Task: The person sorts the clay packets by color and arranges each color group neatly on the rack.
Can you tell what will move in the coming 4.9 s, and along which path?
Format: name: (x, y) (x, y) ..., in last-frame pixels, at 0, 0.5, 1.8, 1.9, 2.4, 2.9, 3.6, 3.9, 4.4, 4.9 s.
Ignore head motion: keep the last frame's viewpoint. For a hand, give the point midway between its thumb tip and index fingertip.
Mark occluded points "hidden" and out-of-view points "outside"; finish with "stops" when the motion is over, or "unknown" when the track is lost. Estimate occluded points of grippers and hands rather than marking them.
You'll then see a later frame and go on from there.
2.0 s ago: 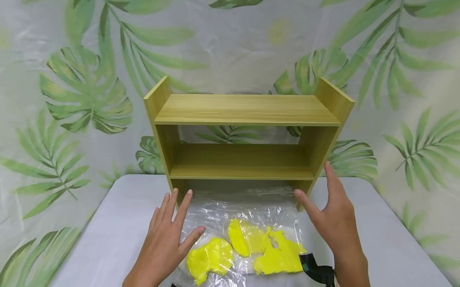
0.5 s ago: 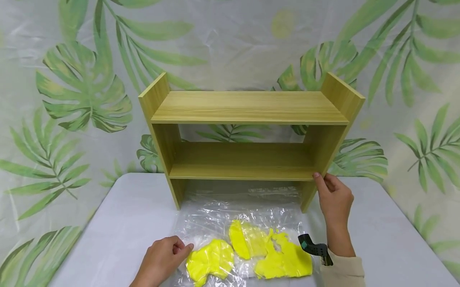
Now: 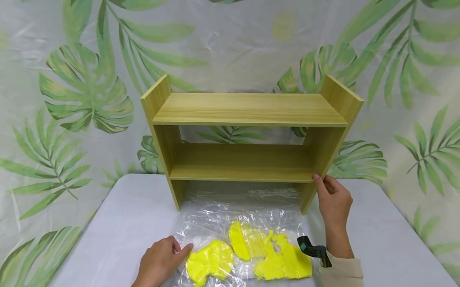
bag of yellow clay: (211, 261) (212, 261) (205, 259) (203, 258) (203, 255) (203, 256) (198, 246) (195, 239) (194, 235) (197, 234)
left hand: (190, 249) (196, 250) (190, 237) (189, 234) (198, 245) (200, 247) (195, 233) (190, 228) (189, 225) (188, 224)

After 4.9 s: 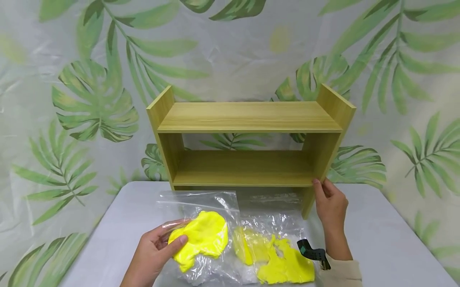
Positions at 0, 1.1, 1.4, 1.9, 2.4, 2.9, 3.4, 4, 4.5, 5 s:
bag of yellow clay: (201, 238) (186, 134) (193, 107) (203, 98) (209, 110) (208, 111) (207, 109) (204, 109) stops
left hand: (192, 227) (172, 130) (180, 101) (196, 90) (204, 99) (200, 104) (191, 102) (201, 115) (199, 170) (191, 190)

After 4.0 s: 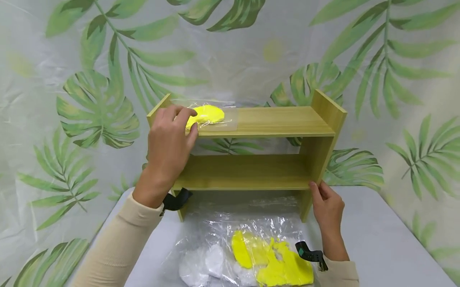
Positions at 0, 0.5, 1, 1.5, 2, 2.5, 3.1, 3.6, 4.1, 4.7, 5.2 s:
bag of yellow clay: (249, 249) (249, 249) (249, 249) (249, 249) (249, 249) (249, 249) (249, 249) (246, 247) (239, 237) (237, 231) (223, 217)
left hand: (199, 121) (198, 174) (190, 193) (198, 196) (217, 206) (226, 229) (231, 240) (230, 233) (226, 221) (226, 217) (211, 205)

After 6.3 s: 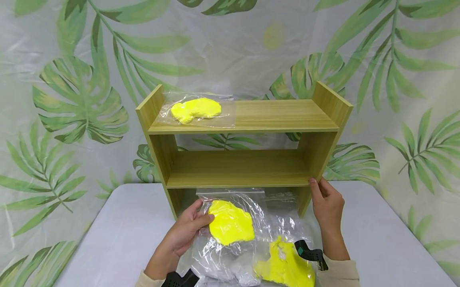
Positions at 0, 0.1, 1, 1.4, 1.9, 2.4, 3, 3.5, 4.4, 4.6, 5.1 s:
bag of yellow clay: (230, 222) (234, 227) (238, 231) (241, 213) (242, 187) (247, 157) (249, 118) (248, 96) (244, 102) stops
left hand: (215, 206) (220, 210) (223, 213) (226, 198) (225, 174) (228, 146) (229, 102) (236, 84) (231, 94) (230, 97) (228, 97)

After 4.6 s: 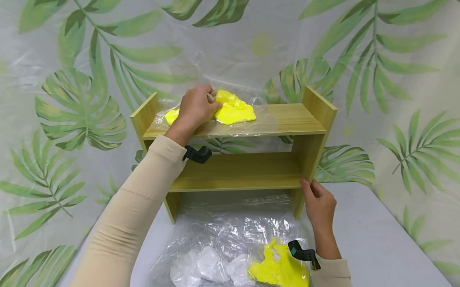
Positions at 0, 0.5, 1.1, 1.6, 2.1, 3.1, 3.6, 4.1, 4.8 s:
left hand: (221, 103) (219, 102) (213, 104) (211, 131) (220, 163) (240, 208) (241, 216) (246, 223) (248, 237)

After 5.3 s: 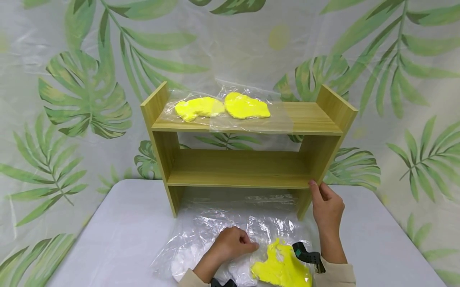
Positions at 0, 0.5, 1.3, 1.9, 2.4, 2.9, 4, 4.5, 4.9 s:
bag of ragged yellow clay: (281, 266) (278, 264) (265, 249) (263, 250) (263, 250) (262, 245) (264, 231) (262, 221) (268, 212)
left hand: (257, 247) (256, 250) (254, 231) (254, 237) (255, 234) (254, 228) (250, 212) (250, 211) (255, 204)

